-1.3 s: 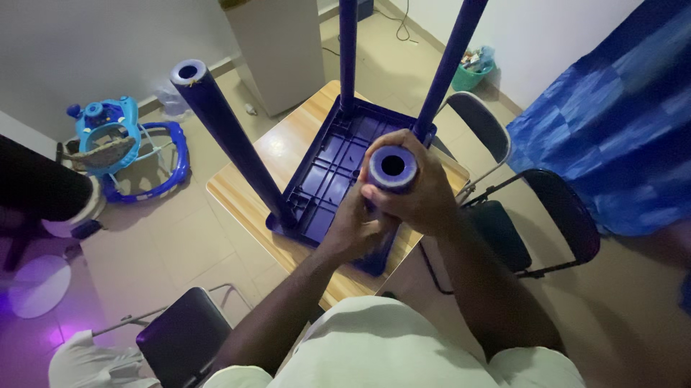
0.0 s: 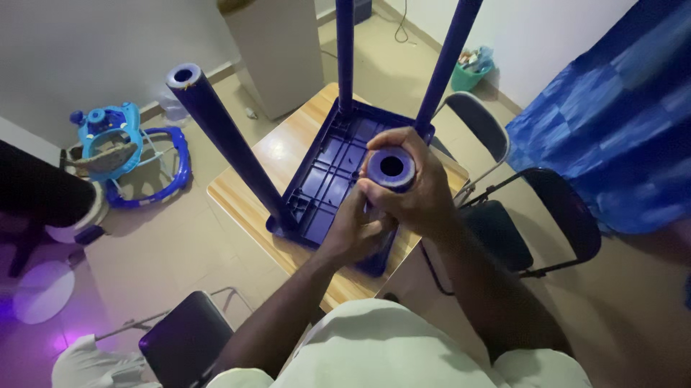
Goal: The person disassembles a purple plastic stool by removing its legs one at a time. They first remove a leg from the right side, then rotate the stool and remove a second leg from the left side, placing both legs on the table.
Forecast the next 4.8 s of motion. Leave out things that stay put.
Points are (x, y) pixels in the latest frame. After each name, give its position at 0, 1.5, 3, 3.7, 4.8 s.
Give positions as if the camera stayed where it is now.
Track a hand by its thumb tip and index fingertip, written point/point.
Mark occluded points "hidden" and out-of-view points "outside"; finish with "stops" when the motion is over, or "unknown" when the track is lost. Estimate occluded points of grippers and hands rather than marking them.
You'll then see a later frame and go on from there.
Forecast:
left hand: (396, 215)/(390, 184) (400, 218)/(390, 182) (407, 227)/(400, 192) (409, 225)/(402, 188) (402, 213)/(394, 178)
right hand: (366, 188)/(375, 151) (367, 204)/(372, 166) (374, 215)/(371, 177) (372, 198)/(377, 164) (368, 189)/(374, 151)

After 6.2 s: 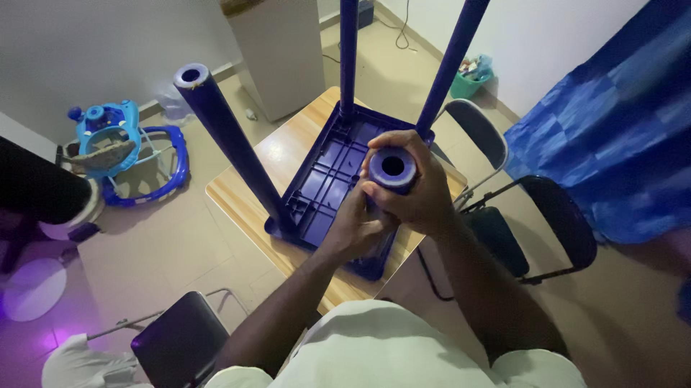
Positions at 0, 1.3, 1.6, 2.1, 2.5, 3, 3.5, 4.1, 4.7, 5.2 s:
left hand: (400, 212)/(394, 178) (406, 223)/(398, 193) (403, 217)/(398, 184) (408, 218)/(402, 189) (407, 221)/(401, 191) (407, 222)/(403, 189) (400, 214)/(389, 172) (404, 217)/(396, 181) stops
right hand: (369, 187)/(377, 148) (373, 195)/(381, 156) (370, 192)/(380, 152) (373, 196)/(381, 161) (373, 197)/(380, 163) (373, 205)/(374, 169) (373, 185)/(382, 154) (373, 195)/(378, 162) (374, 186)/(383, 156) (375, 198)/(380, 162)

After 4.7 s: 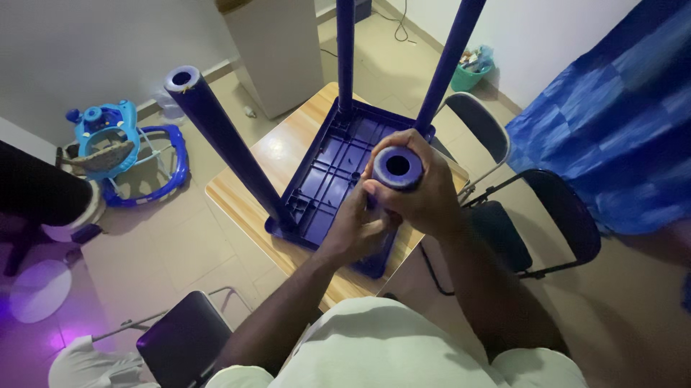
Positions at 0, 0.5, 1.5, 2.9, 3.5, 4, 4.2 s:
purple plastic stool leg: (395, 180) (399, 185) (386, 183) (373, 186) stops
left hand: (399, 210)/(394, 175) (408, 220)/(395, 177) (392, 216)/(382, 168) stops
right hand: (372, 187)/(380, 156) (373, 198)/(377, 162) (367, 202)/(362, 159) (366, 205)/(371, 150) (369, 203)/(371, 143) (380, 199)/(358, 137) (374, 198)/(368, 135)

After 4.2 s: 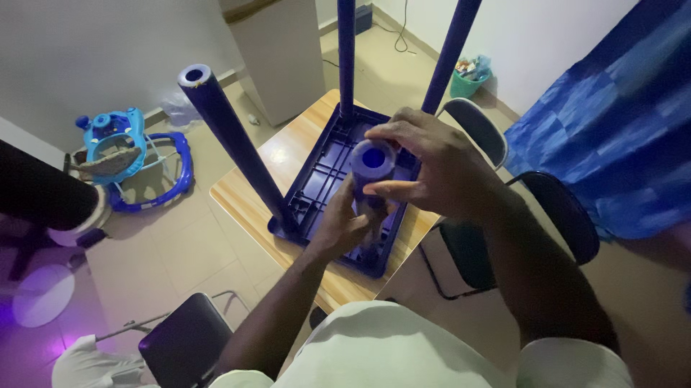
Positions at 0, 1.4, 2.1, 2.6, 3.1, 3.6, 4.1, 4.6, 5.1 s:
purple plastic stool leg: (373, 182) (287, 202) (271, 206) (270, 198) (290, 228) (313, 231) (356, 223) (335, 220) (132, 192)
left hand: (390, 207)/(379, 171) (210, 210)/(206, 178) (308, 212)/(296, 191) (309, 209)/(299, 188) (212, 236)/(234, 222) (237, 258)/(256, 246) (264, 265)/(270, 263) (309, 290)/(284, 265) (211, 237)/(195, 221)
right hand: (372, 196)/(367, 135) (439, 201)/(415, 207) (419, 219)/(403, 218) (411, 233)/(394, 238) (461, 214)/(448, 208) (455, 199)/(447, 187) (459, 180)/(470, 155) (372, 203)/(375, 149) (244, 273)/(245, 239)

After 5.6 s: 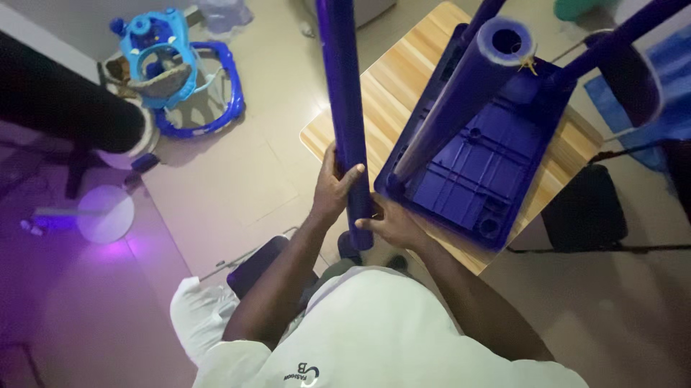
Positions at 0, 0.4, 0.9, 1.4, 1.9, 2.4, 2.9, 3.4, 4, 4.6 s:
purple plastic stool leg: (345, 108) (377, 69) (386, 71) (388, 71) (398, 86) (400, 71) (408, 102) stops
purple plastic stool leg: (441, 121) (441, 121) (441, 121) (441, 121) (441, 121) (441, 121) (441, 121) (441, 121) (453, 140) (445, 148)
left hand: (362, 164)/(344, 137) (365, 142)/(355, 127) (365, 153)/(364, 148) (371, 137)/(374, 120) (374, 132)/(370, 112) (270, 56)/(296, 53) (191, 75)/(246, 8) (461, 164)/(471, 68) (491, 157)/(504, 90) (477, 163)/(499, 105)
right hand: (356, 222)/(358, 203) (351, 173)/(352, 166) (330, 126)/(335, 121) (350, 155)/(365, 153) (354, 172)/(378, 163) (352, 167)/(357, 164) (368, 204)/(370, 198) (484, 187)/(498, 160) (441, 153)/(458, 122) (427, 154)/(449, 125)

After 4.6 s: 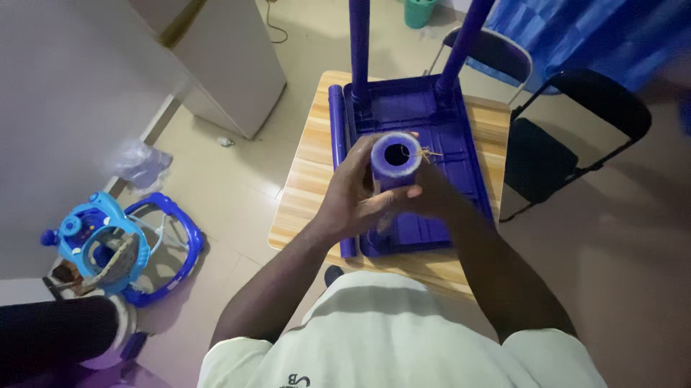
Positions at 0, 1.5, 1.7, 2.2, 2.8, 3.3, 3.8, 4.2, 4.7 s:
purple plastic stool leg: (391, 182) (407, 187) (408, 180) (411, 177) (413, 185) (416, 177) (419, 178) (421, 181) (441, 174)
left hand: (417, 195)/(405, 139) (413, 227)/(409, 151) (410, 212)/(411, 171) (415, 203)/(410, 155) (417, 212)/(419, 162) (416, 204)/(412, 161) (422, 206)/(418, 163) (422, 212)/(419, 164) (438, 203)/(425, 156)
right hand: (378, 200)/(382, 165) (399, 206)/(401, 155) (405, 204)/(407, 151) (415, 195)/(423, 144) (416, 210)/(412, 157) (417, 202)/(420, 147) (411, 197)/(430, 146) (411, 200)/(433, 149) (442, 191)/(460, 143)

